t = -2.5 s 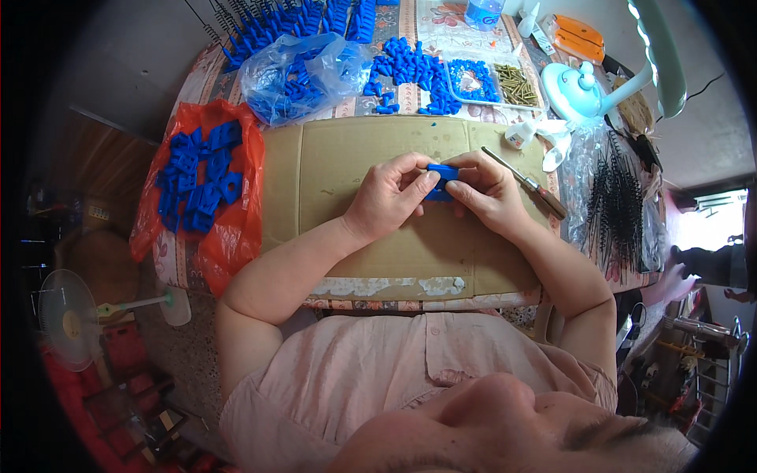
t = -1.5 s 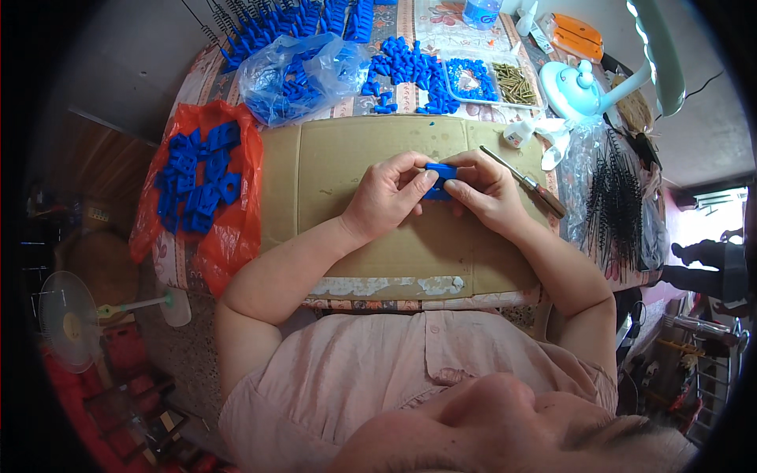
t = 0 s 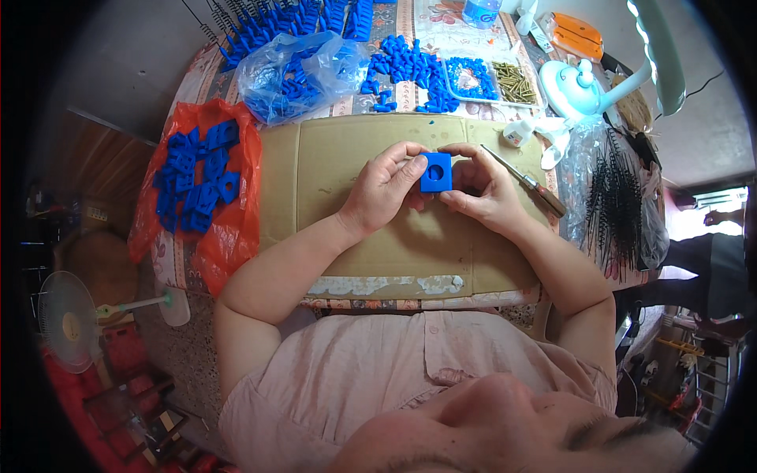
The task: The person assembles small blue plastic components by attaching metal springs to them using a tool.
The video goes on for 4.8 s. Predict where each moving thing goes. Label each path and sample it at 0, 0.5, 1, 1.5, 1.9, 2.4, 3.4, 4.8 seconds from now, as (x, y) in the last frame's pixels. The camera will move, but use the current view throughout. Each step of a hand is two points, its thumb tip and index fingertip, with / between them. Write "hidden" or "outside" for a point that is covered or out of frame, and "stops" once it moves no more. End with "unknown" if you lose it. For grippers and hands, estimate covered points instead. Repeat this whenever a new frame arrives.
blue plastic block with round hole: (435, 171) (430, 168) (393, 151) (402, 163) (402, 162) (403, 177) stops
black coiled metal spring: hidden hidden hidden hidden hidden (542, 202) (395, 106) (389, 116)
small white glue bottle: (518, 132) (518, 132) (518, 132) (518, 132) (518, 132) (518, 132) (519, 128) (501, 172)
left hand: (424, 161)/(431, 157) (424, 163)/(427, 152) (391, 143)/(387, 134) (401, 146)/(387, 137) (402, 144)/(389, 139) (420, 160)/(424, 142) (412, 151)/(417, 134) (410, 144)/(415, 140)
right hand: (443, 196)/(442, 152) (445, 192)/(445, 148) (471, 205)/(466, 190) (606, 172)/(612, 176) (615, 187)/(624, 192) (557, 229)/(563, 225) (518, 141)/(531, 135) (508, 178)/(500, 157)

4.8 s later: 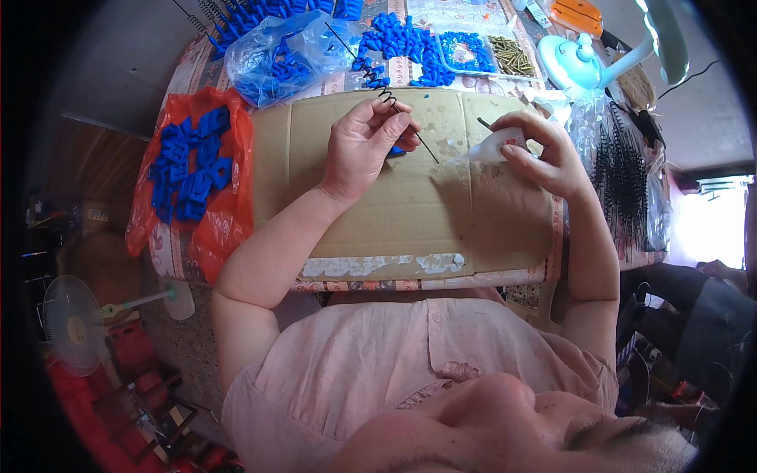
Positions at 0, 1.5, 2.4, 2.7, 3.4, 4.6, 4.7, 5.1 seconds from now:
small white glue bottle: (500, 145) (500, 144) (505, 141) (512, 129) (528, 102) (512, 105) (513, 100) (515, 98)
right hand: (508, 151)/(499, 129) (508, 145)/(498, 126) (511, 143)/(502, 124) (521, 130)/(509, 113) (532, 109)/(526, 90) (518, 110)/(519, 97) (522, 106)/(523, 92) (524, 107)/(523, 91)

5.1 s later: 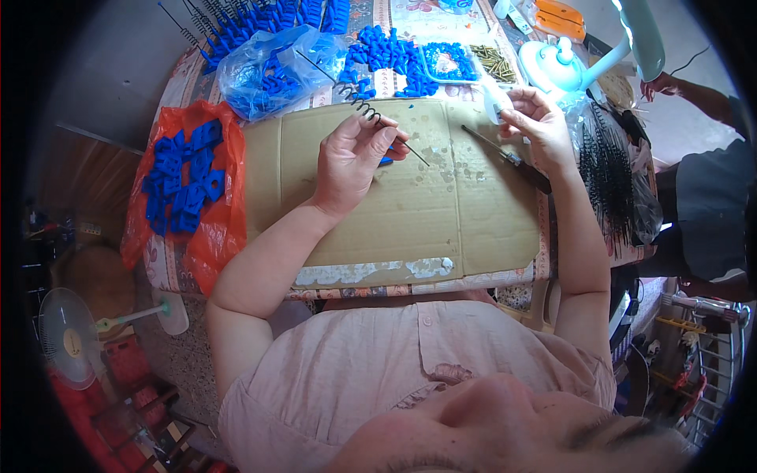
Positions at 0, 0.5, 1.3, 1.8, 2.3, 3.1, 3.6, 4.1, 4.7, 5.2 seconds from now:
black coiled metal spring: (363, 108) (362, 109) (364, 101) (377, 102) (418, 123) (578, 85) (574, 93) (561, 92) (594, 103) (474, 142)
small white glue bottle: (497, 104) (489, 113) (501, 119) stops
left hand: (391, 132)/(395, 128) (391, 133)/(395, 129) (389, 129)/(391, 124) (397, 136)/(398, 130) (430, 167)/(421, 159) (412, 156)/(414, 146) (414, 158)/(419, 150) (414, 158)/(418, 150) (414, 160)/(417, 152) (433, 167)/(436, 153)
right hand: (505, 112)/(505, 97) (496, 123)/(496, 107) (509, 132)/(515, 119) (488, 156)/(491, 151) (437, 194)/(435, 186) (522, 136)/(523, 129) (543, 123)/(545, 119) (537, 123)/(540, 123) (549, 122)/(549, 123) (477, 170)/(481, 165)

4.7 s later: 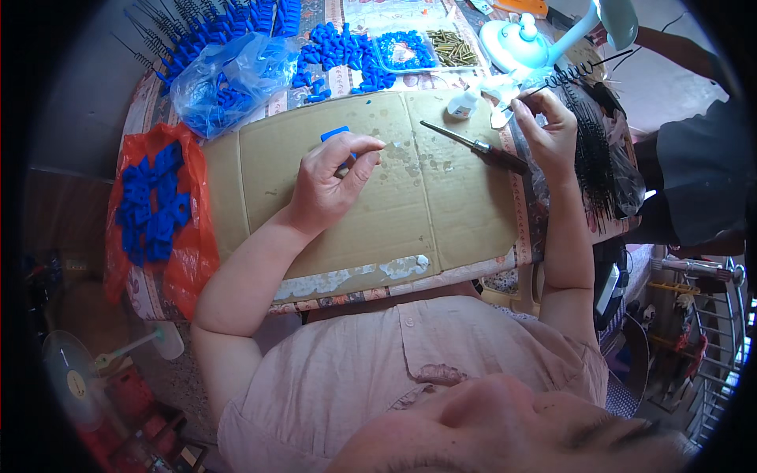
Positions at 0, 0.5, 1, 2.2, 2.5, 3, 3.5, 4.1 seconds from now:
black coiled metal spring: (563, 78) (437, 132) (370, 133) (349, 74) (351, 75) (354, 78) (359, 79) hidden
small white glue bottle: (462, 105) (462, 105) (462, 105) (471, 147) (466, 173) stops
left hand: (376, 158)/(377, 149) (396, 164)/(397, 149) (393, 162)/(393, 154) (371, 102)/(373, 97) unknown
right hand: (516, 102)/(517, 103) (443, 161)/(447, 155) (441, 160)/(451, 150) (465, 153)/(450, 124) (460, 186)/(448, 159) (458, 188)/(447, 168) stops

